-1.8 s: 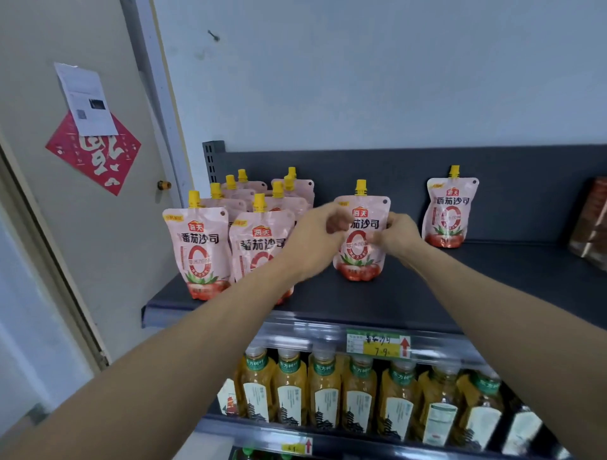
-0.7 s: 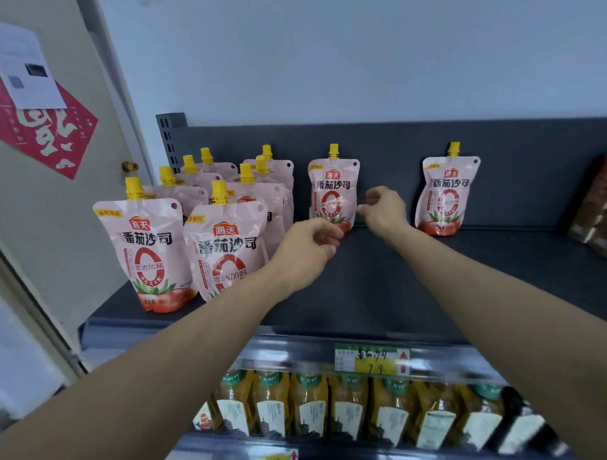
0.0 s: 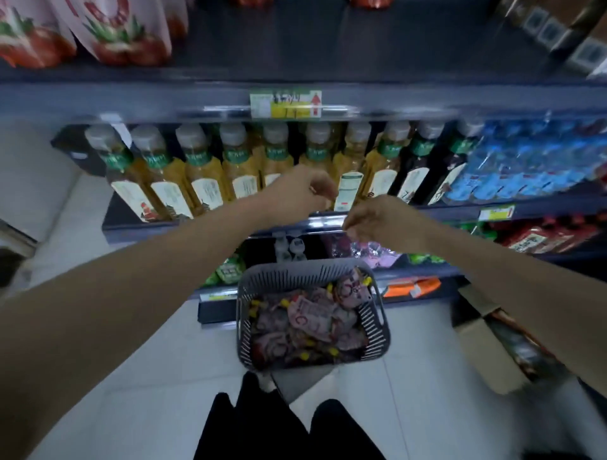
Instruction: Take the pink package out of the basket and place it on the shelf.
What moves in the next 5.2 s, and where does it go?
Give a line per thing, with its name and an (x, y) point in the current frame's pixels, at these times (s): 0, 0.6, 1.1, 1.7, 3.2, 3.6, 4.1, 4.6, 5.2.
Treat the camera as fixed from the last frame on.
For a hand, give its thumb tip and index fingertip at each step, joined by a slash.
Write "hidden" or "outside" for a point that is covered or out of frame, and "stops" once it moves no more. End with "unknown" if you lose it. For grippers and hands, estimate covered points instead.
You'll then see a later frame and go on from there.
pink ketchup pouch: (310, 318) (310, 318) (313, 316) (326, 310) (314, 267) (307, 170) outside outside outside
pink ketchup pouch: (352, 289) (352, 289) (350, 287) (347, 287) (355, 243) (385, 107) outside outside outside
left hand: (331, 200)/(336, 194) (293, 315)/(294, 310) (301, 315)/(290, 315) (318, 306)/(314, 307) (310, 252)/(302, 252) (297, 120)/(295, 124) outside outside outside
right hand: (352, 232)/(348, 236) (360, 307)/(362, 316) (352, 300)/(367, 288) (353, 306)/(365, 289) (371, 231)/(369, 236) (422, 61)/(411, 74) outside outside outside

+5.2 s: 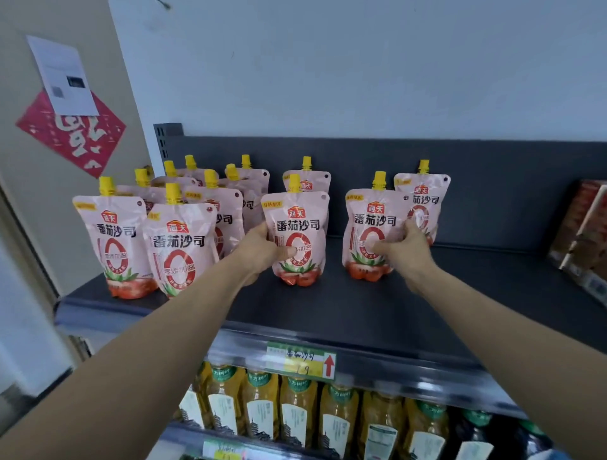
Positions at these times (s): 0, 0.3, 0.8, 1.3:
pink ketchup pouch: (297, 237) (300, 232) (297, 226) (296, 221)
pink ketchup pouch: (373, 233) (360, 219) (360, 208) (360, 207)
left hand: (296, 258)/(294, 230) (298, 248)/(292, 220) (293, 241)/(287, 214) (292, 237)/(278, 218)
right hand: (367, 247)/(382, 230) (354, 238)/(370, 222) (361, 226)/(377, 214) (357, 237)/(359, 220)

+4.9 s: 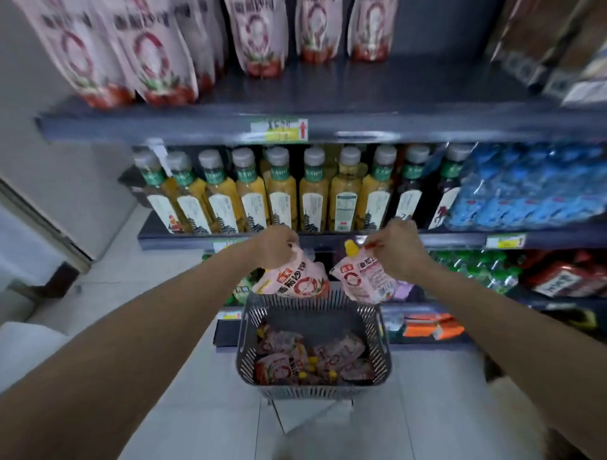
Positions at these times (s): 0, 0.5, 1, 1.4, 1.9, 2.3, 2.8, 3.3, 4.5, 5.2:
pink ketchup pouch: (295, 277) (272, 202) (244, 91) (242, 38) (256, 53) (260, 53) (260, 53) (259, 53) (253, 53) (253, 43)
pink ketchup pouch: (363, 276) (383, 203) (386, 63) (362, 16) (336, 43) (342, 48) (339, 40) (333, 42) (320, 28) (319, 29)
left hand: (290, 249)/(294, 251) (255, 146)/(260, 158) outside outside outside outside (265, 10)/outside (260, 53)/(255, 33) (256, 57)/(245, 34) (248, 30)/outside
right hand: (372, 241)/(361, 245) (392, 136)/(385, 134) outside outside outside outside (337, 19)/outside (330, 60)/(325, 46) (319, 57)/(326, 37) (320, 63)/(333, 43)

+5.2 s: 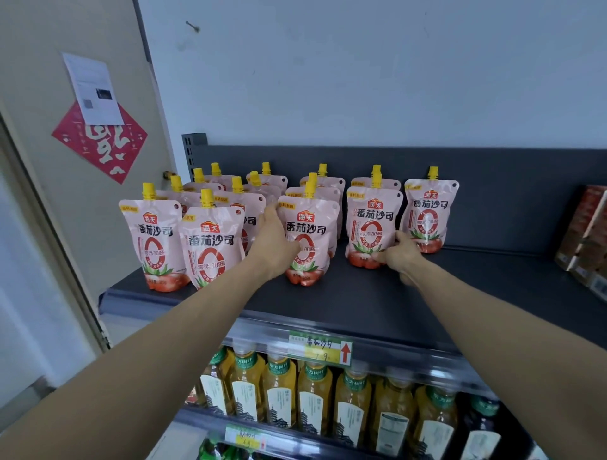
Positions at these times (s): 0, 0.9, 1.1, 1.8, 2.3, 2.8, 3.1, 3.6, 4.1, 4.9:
pink ketchup pouch: hidden hidden hidden outside outside outside outside outside outside (384, 261)
pink ketchup pouch: hidden hidden hidden hidden outside outside outside outside outside (488, 250)
left hand: (302, 243)/(277, 200) (336, 257)/(342, 238) (363, 328)/(373, 309) outside outside outside outside outside (315, 372)/(321, 385) (371, 213)/(372, 218)
right hand: (370, 258)/(384, 237) (385, 258)/(391, 237) (385, 313)/(385, 294) outside outside outside outside outside (427, 376)/(429, 382) (490, 202)/(494, 205)

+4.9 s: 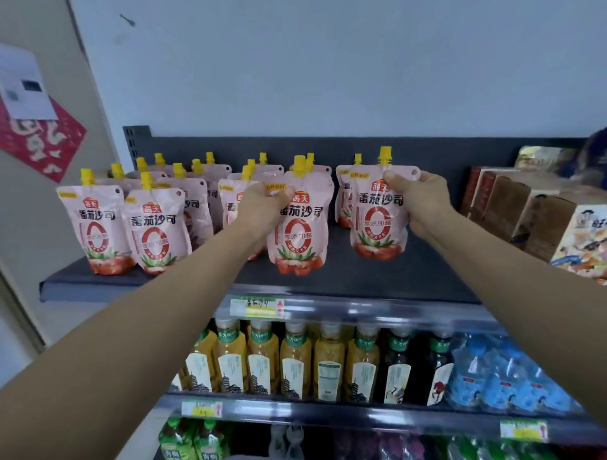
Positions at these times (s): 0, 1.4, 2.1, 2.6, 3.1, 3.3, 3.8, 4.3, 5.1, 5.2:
pink ketchup pouch: (299, 223) (309, 218) (304, 201) stops
pink ketchup pouch: (380, 212) (364, 206) stops
pink ketchup pouch: outside outside outside outside outside outside outside outside (260, 446) (253, 417)
pink ketchup pouch: outside outside outside outside outside outside outside outside (358, 402) (369, 372)
left hand: (292, 187)/(293, 192) (310, 221)/(308, 210) (264, 277)/(266, 261) outside outside outside outside outside (246, 414)/(260, 391) (234, 390)/(251, 360)
right hand: (383, 176)/(385, 177) (362, 214)/(368, 203) (325, 269)/(328, 257) outside outside outside outside outside (371, 397)/(358, 383) (381, 367)/(369, 349)

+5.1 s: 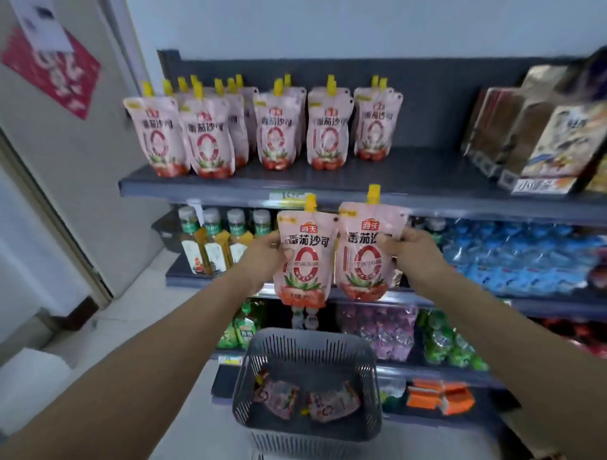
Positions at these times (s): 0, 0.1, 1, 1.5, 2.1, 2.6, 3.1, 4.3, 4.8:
pink ketchup pouch: (305, 258) (303, 234) (272, 131) (273, 142) (274, 143) (272, 141) (272, 141) hidden hidden
pink ketchup pouch: (368, 250) (377, 224) (334, 133) (326, 145) (321, 142) (321, 142) (321, 142) hidden hidden
left hand: (291, 253)/(299, 243) (285, 232)/(294, 217) (261, 126)/(267, 117) (261, 141)/(267, 131) (257, 146)/(258, 137) (256, 145)/(248, 132) (276, 205)/(274, 195) unknown
right hand: (378, 239)/(370, 231) (387, 213)/(379, 203) (341, 119)/(337, 114) (324, 162)/(326, 146) (320, 162)/(329, 148) (336, 149)/(355, 136) (328, 217)/(329, 209) unknown

